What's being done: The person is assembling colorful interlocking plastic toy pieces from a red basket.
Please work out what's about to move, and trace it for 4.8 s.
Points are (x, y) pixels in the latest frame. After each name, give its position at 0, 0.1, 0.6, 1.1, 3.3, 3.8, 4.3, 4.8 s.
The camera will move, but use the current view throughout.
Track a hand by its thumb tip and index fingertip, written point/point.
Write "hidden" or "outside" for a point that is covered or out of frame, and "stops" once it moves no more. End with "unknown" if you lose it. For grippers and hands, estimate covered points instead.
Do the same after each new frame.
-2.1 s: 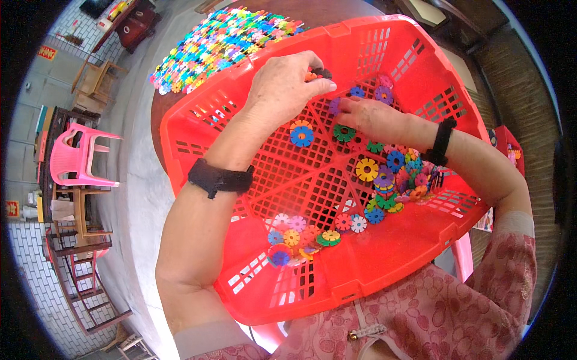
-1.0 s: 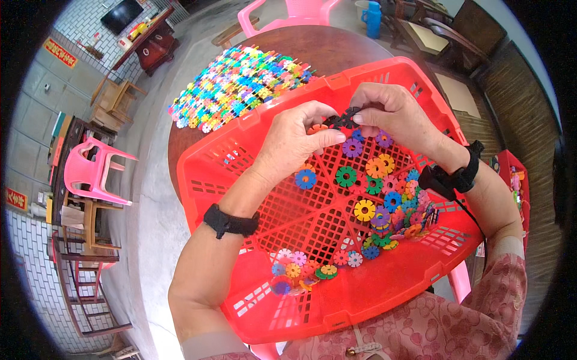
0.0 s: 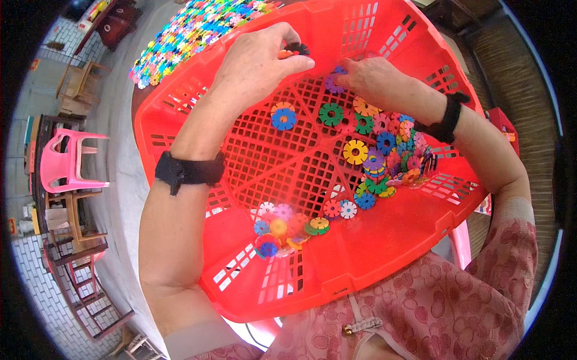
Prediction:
right hand: (353, 81)/(345, 76) (363, 100)/(354, 91) (349, 105)/(344, 87) (369, 104)/(369, 96) (355, 56)/(333, 38) (350, 77)/(336, 69) (346, 43)/(347, 33) (369, 70)/(356, 55)

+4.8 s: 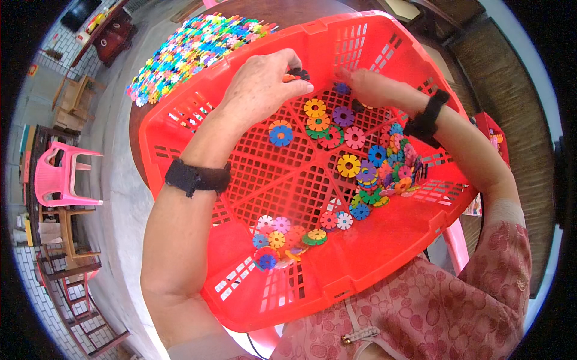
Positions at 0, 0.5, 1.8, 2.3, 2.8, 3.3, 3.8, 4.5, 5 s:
chain of interlocked toy discs: (295, 76) (295, 76) (285, 77) (288, 66) (286, 68) (287, 68) (294, 69) (295, 72) (307, 71)
black toy disc: (304, 76) (303, 75) (293, 77) (295, 67) (293, 68) (294, 69) (296, 71) (300, 73) (315, 70)
light blue toy disc: hidden hidden hidden hidden hidden hidden hidden (322, 135) (338, 56)
left hand: (308, 84)/(292, 69) (308, 85)/(292, 71) (298, 86)/(284, 69) (297, 76)/(285, 60) (299, 78)/(283, 63) (296, 76)/(281, 62) (299, 79)/(283, 62) (302, 82)/(288, 69) (323, 79)/(317, 69)
right hand: (358, 87)/(345, 73) (359, 87)/(355, 79) (377, 124)/(368, 117) (407, 184)/(391, 172) (406, 167)/(391, 159) (380, 171)/(362, 179) (365, 180)/(350, 184) (334, 133)/(332, 118) (350, 54)/(349, 45)

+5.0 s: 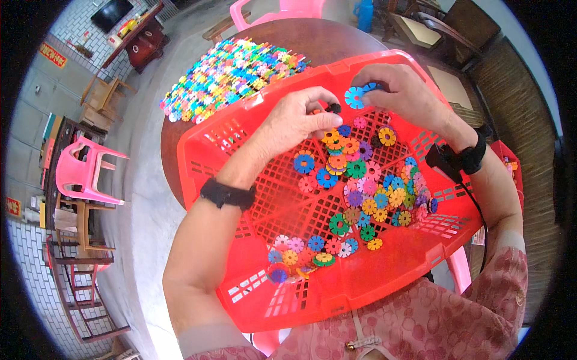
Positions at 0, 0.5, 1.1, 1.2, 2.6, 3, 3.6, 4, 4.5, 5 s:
chain of interlocked toy discs: (328, 110) (324, 105) (331, 106) (330, 106) (325, 112) (315, 113) (317, 102) (328, 119) (333, 122) (342, 124)
black toy disc: (334, 109) (333, 102) (339, 104) (338, 104) (329, 110) (315, 110) (311, 104) hidden hidden hidden
light blue toy disc: (355, 97) (351, 93) (355, 93) (355, 94) (342, 108) (330, 112) (326, 99) (336, 117) (334, 122) hidden
blue toy disc: hidden (372, 166) (372, 166) (372, 166) (372, 166) (367, 141) (357, 100) (355, 104) (350, 115) (347, 121)
left hand: (341, 118)/(337, 107) (340, 115)/(328, 100) (345, 118)/(333, 99) (344, 118)/(332, 100) (338, 121)/(327, 111) (325, 122)/(311, 108) (328, 112)/(325, 103) (336, 132)/(331, 117) (348, 132)/(329, 119) (346, 130)/(326, 120)
right hand: (366, 95)/(365, 86) (360, 89)/(362, 84) (363, 93)/(367, 84) (362, 93)/(366, 84) (352, 110)/(348, 101) (378, 169)/(375, 157) (361, 99)/(357, 92) (357, 103)/(356, 99) (359, 113)/(360, 107) (355, 119)/(359, 114)

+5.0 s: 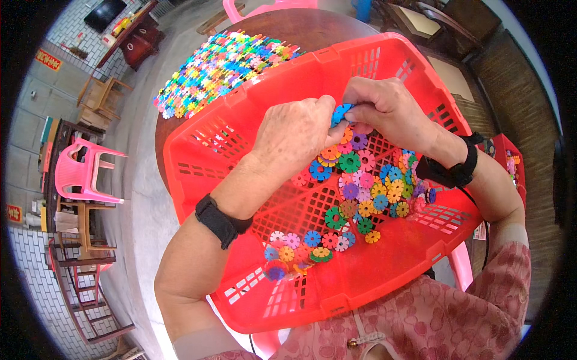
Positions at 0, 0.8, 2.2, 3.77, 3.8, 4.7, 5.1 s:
chain of interlocked toy discs: (336, 117) (311, 122) (313, 106) (324, 122) (323, 122) (333, 119) (327, 118)
blue toy disc: (342, 113) (318, 122) (319, 101) (332, 107) (332, 108) (338, 117) (336, 115)
bright pink toy disc: hidden hidden (347, 94) (354, 100) (354, 100) (358, 103) (357, 105)
left hand: (341, 123)/(319, 113) (315, 130)/(302, 116) (329, 118)/(315, 105) (336, 100)/(342, 109) (336, 100)/(344, 111) (343, 129)/(339, 112) (340, 128)/(336, 104)
right hand: (350, 111)/(354, 106) (345, 133)/(339, 124) (349, 93)/(355, 100) (355, 97)/(353, 95) (355, 98)/(353, 97) (360, 100)/(357, 100) (361, 104)/(356, 99)

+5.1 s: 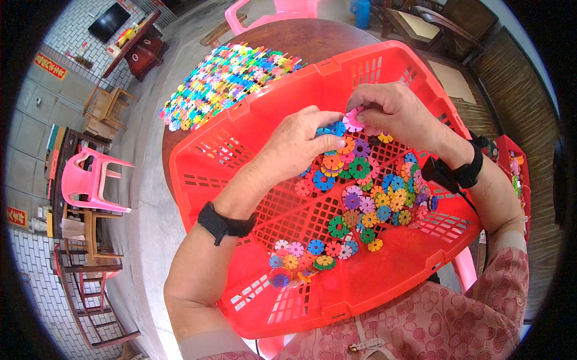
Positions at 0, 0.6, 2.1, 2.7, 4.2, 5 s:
chain of interlocked toy discs: (328, 130) (328, 125) (336, 135) (336, 121) (320, 123) (314, 128)
blue toy disc: (336, 129) (336, 124) (343, 135) (341, 122) (320, 126) (315, 129)
pale pink toy disc: (352, 121) (351, 118) (353, 126) (351, 111) (334, 120) (325, 125)
bright pink toy disc: (357, 117) (356, 112) (357, 119) (361, 90) hidden hidden
left hand: (341, 140)/(337, 116) (340, 134)/(337, 115) (349, 144)/(345, 128) (348, 131)/(346, 116) (333, 129)/(326, 116) (318, 135)/(313, 116)
right hand: (361, 116)/(356, 111) (359, 111)/(359, 103) (358, 120)/(358, 111) (359, 91)/(360, 92) (346, 117)/(357, 125) (357, 194)/(342, 189)

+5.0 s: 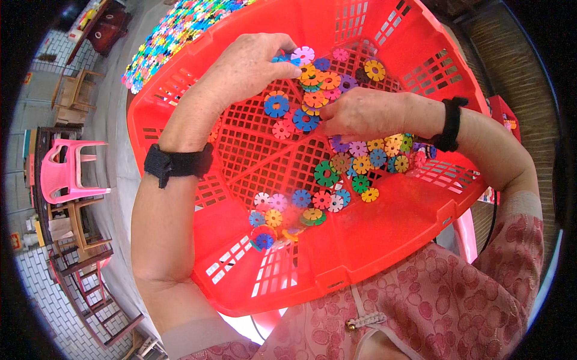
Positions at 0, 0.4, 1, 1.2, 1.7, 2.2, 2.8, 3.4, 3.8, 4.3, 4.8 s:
chain of interlocked toy discs: (289, 59) (288, 52) (285, 47) (288, 42) (303, 53) (320, 51) (301, 46) (306, 50) (302, 51) (307, 50) (318, 45)
blue toy disc: (290, 61) (289, 53) (290, 36) (290, 43) (301, 52) (299, 50) (295, 48) (299, 51) (295, 52) (298, 52) hidden
pale pink toy disc: (303, 56) (304, 47) (297, 28) (302, 33) (312, 50) (314, 46) (317, 41) (322, 47) (315, 49) (314, 48) hidden
purple toy disc: (339, 144) (340, 148) (334, 50) (337, 22) (336, 31) (340, 34) (338, 16) (341, 28) (337, 30) stops
left hand: (294, 66)/(288, 47) (297, 62)/(288, 44) (302, 40)/(303, 34) (315, 54)/(307, 38) (326, 59)/(308, 53) (328, 48)/(312, 55) (327, 50)/(322, 43) (326, 67)/(317, 42) (317, 68)/(307, 41) (329, 59)/(310, 46) (332, 54)/(303, 49)
right hand: (345, 136)/(327, 130) (343, 139)/(322, 130) (341, 53)/(335, 43) (340, 25)/(340, 29) (338, 29)/(341, 39) (342, 36)/(345, 44) (342, 16)/(340, 28) (344, 47)/(345, 39) (343, 44)/(345, 36) (342, 32)/(348, 29) (340, 31)/(347, 29)

